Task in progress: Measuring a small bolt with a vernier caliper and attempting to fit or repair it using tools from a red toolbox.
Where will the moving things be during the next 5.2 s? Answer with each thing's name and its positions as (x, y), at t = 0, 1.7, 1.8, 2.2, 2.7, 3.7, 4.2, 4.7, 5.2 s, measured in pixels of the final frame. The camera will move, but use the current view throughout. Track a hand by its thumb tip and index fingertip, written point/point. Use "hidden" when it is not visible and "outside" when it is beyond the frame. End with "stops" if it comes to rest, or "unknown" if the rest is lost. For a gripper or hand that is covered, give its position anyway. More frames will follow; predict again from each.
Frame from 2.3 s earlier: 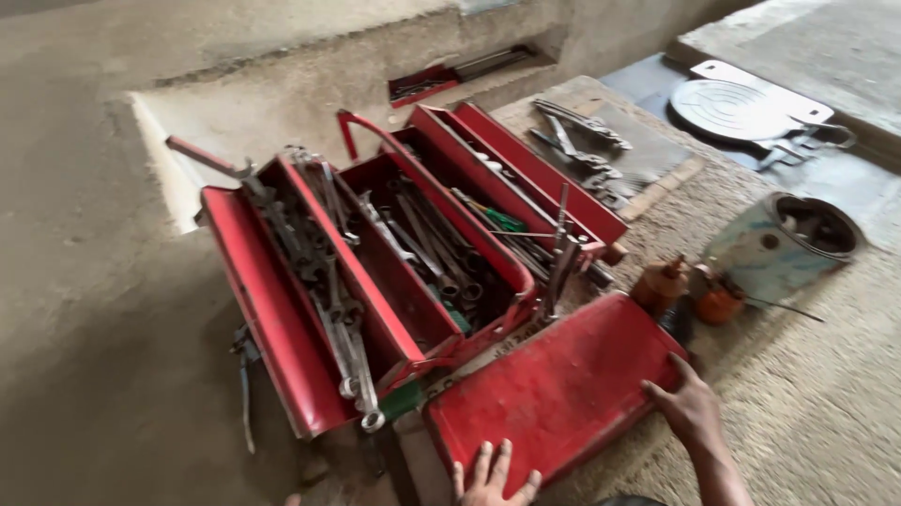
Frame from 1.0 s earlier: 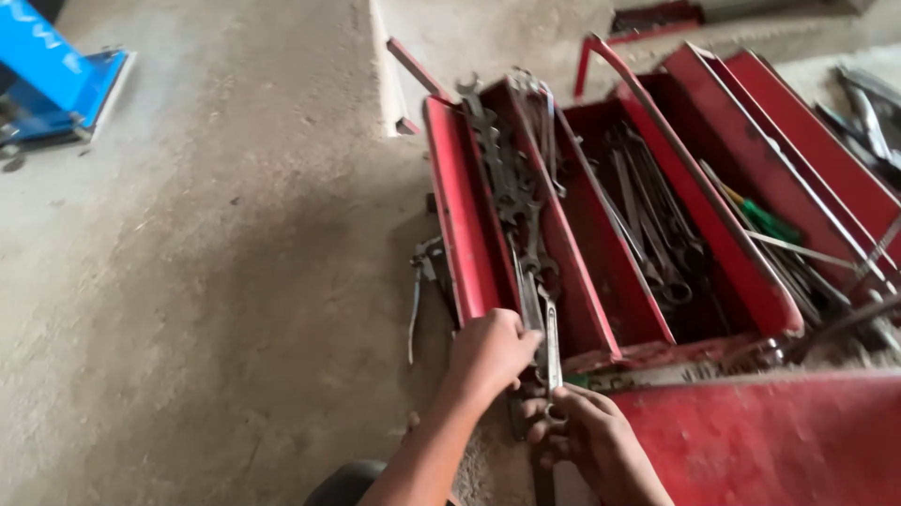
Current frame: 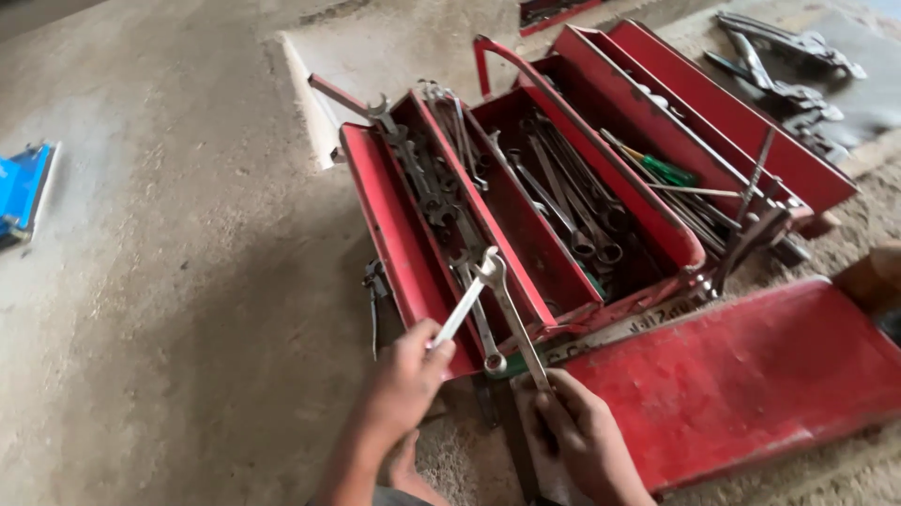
shiny combination wrench: (459, 312) (463, 299) (470, 312) (485, 299) (478, 308) (565, 354) (543, 335) (548, 366) (579, 432)
steel combination wrench: (521, 337) hidden hidden hidden (620, 313) (661, 353) (679, 360) (698, 368) (717, 377)
left hand: (443, 343)/(437, 345) (419, 331)/(440, 333) (420, 333)/(442, 334) (437, 337)/(449, 329) (426, 347)/(434, 328) (519, 390)/(524, 363) (508, 384)/(511, 364) (521, 405)/(526, 390) (538, 436)/(560, 432)

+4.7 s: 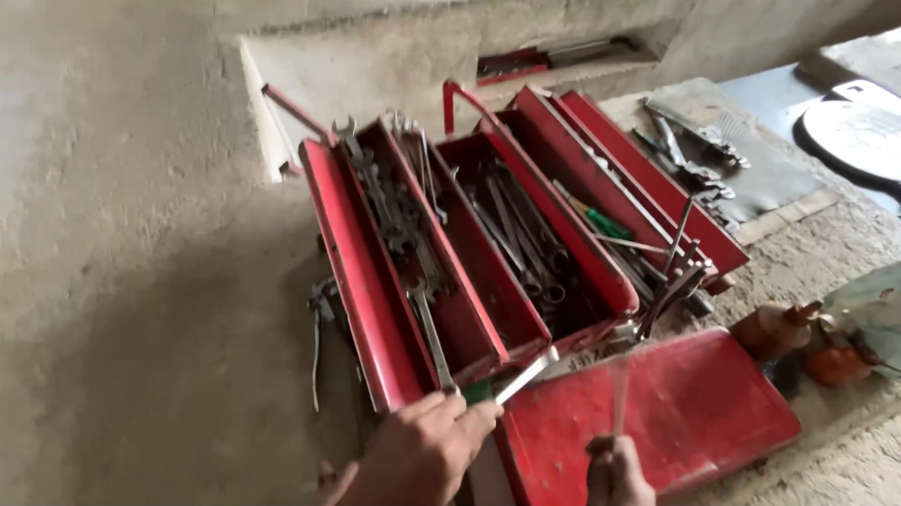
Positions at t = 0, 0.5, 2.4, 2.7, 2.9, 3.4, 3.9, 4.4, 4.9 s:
shiny combination wrench: (510, 389) (529, 453) (493, 389) (503, 397) (494, 393) (496, 381) (497, 414) (499, 404) (384, 344)
steel combination wrench: (625, 393) (642, 400) hidden (622, 395) (575, 387) (606, 387) (555, 394) (508, 413) (384, 354)
left hand: (484, 427)/(488, 412) (494, 458)/(512, 454) (482, 400)/(483, 388) (484, 414)/(491, 392) (485, 410)/(490, 388) (486, 405)/(497, 396) (497, 416)/(493, 435) (517, 408)/(517, 394) (395, 339)/(396, 307)

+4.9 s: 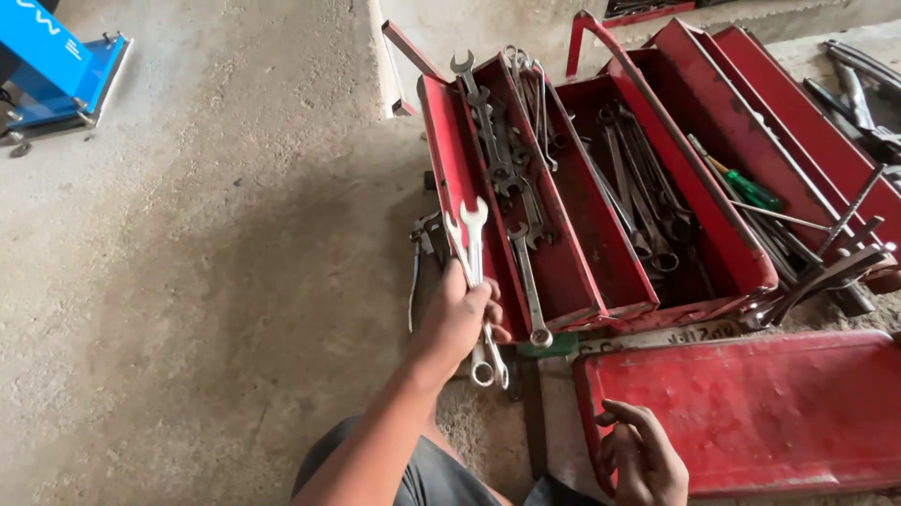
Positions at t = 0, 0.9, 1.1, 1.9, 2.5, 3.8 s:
shiny combination wrench: (477, 288) (523, 263) stops
steel combination wrench: (476, 298) (535, 293) stops
hammer-head pliers with red grip: (421, 261) (421, 261) (421, 261) (418, 279) (412, 347) hidden
left hand: (489, 284)/(494, 254) (395, 245)/(397, 238) (400, 289)/(395, 288) (421, 272)/(417, 284) (383, 300)/(374, 311) unknown
right hand: (625, 428)/(610, 407) (615, 419)/(600, 407) (594, 424)/(580, 415) (598, 419)/(584, 416) (575, 461)/(591, 396) (649, 408)/(642, 395)

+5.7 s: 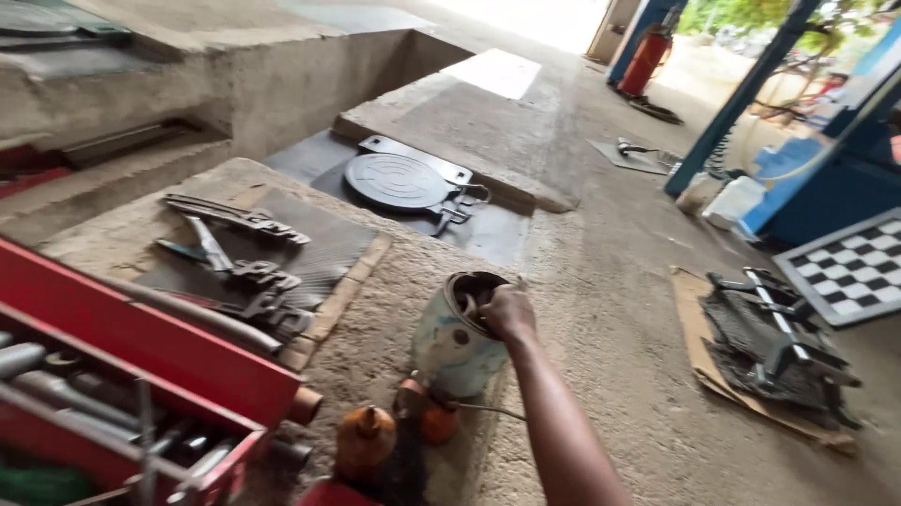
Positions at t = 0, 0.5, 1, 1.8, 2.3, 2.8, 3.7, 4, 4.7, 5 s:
right hand: (485, 303)/(499, 301) (468, 395)/(453, 386) outside outside outside outside outside outside outside outside

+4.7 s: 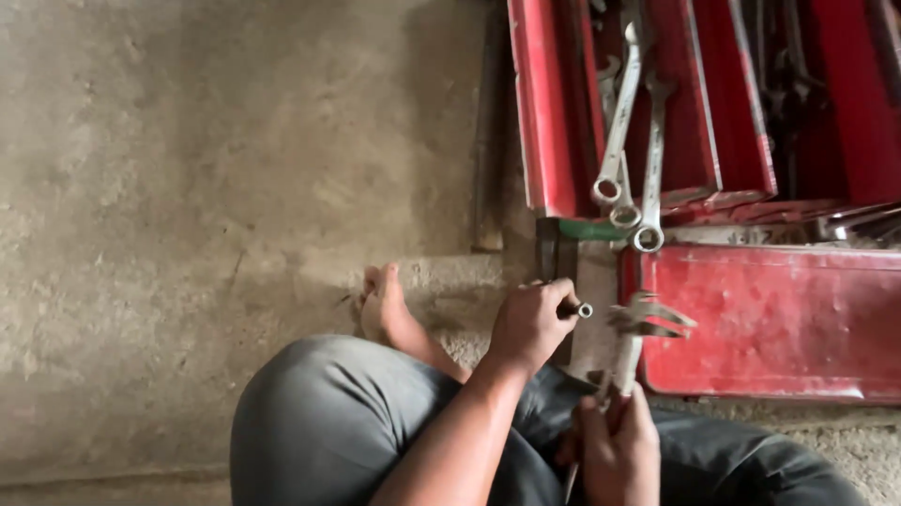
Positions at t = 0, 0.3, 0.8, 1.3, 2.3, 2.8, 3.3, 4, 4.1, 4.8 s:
hammer-head pliers with red grip: (622, 368) (599, 359) (621, 362) (634, 365) (678, 361) (683, 363) (700, 366) (732, 375) (732, 376) (713, 372)
small metal bolt: (576, 309) (565, 300) (546, 272) (562, 287) (639, 351) (642, 358) (647, 359) (649, 357) (649, 356) (644, 362)
left hand: (575, 314)/(571, 304) (571, 311)/(566, 299) (549, 271)/(551, 255) (558, 276)/(560, 262) (649, 354)/(676, 341) (657, 367)/(667, 351) (660, 375)/(679, 358) (657, 319)/(623, 340) (655, 313)/(625, 340) (647, 331)/(643, 337)
right hand: (585, 396)/(590, 376) (579, 395)/(577, 378) (612, 393)/(601, 357) (626, 393)/(605, 344) (641, 370)/(642, 352) (642, 375)/(650, 352) (643, 377)/(661, 356) (648, 382)/(697, 362) (648, 383)/(696, 362) (632, 381)/(683, 362)

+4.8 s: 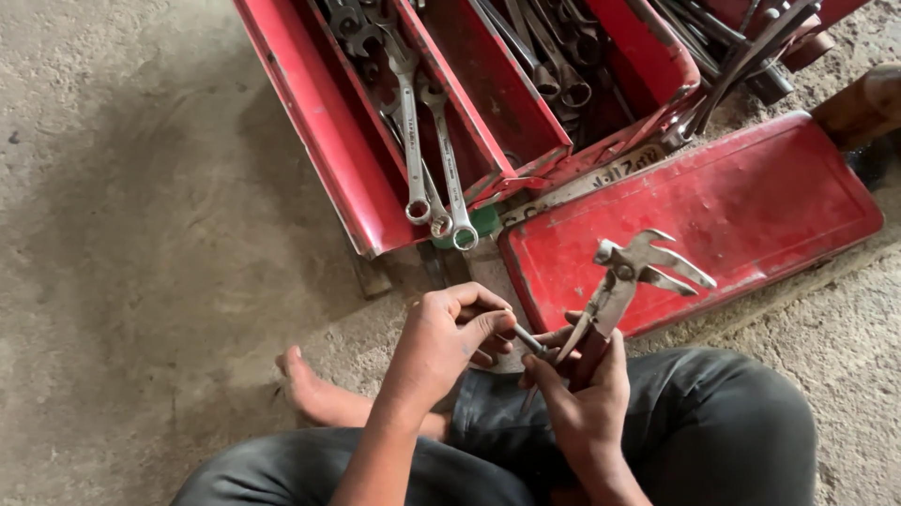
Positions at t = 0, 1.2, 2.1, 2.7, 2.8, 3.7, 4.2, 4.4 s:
hammer-head pliers with red grip: (598, 316) (576, 318) (527, 329) (531, 328) (539, 324) (528, 329) (543, 347) (498, 337)
small metal bolt: (528, 339) (531, 335) (473, 300) (465, 295) (466, 296) (475, 298) (475, 305) (469, 312)
left hand: (508, 313)/(511, 318) (517, 320)/(536, 307) (483, 303)/(474, 290) (479, 300)/(471, 291) (477, 299)/(468, 289) (476, 306)/(479, 289) (480, 312)/(479, 298) (478, 311)/(475, 298)
right hand: (533, 359)/(570, 319) (556, 348)/(545, 325) (511, 375)/(520, 344) (516, 361)/(518, 344) (522, 360)/(523, 342) (515, 365)/(512, 346) (522, 386)/(529, 347) (504, 383)/(514, 341)

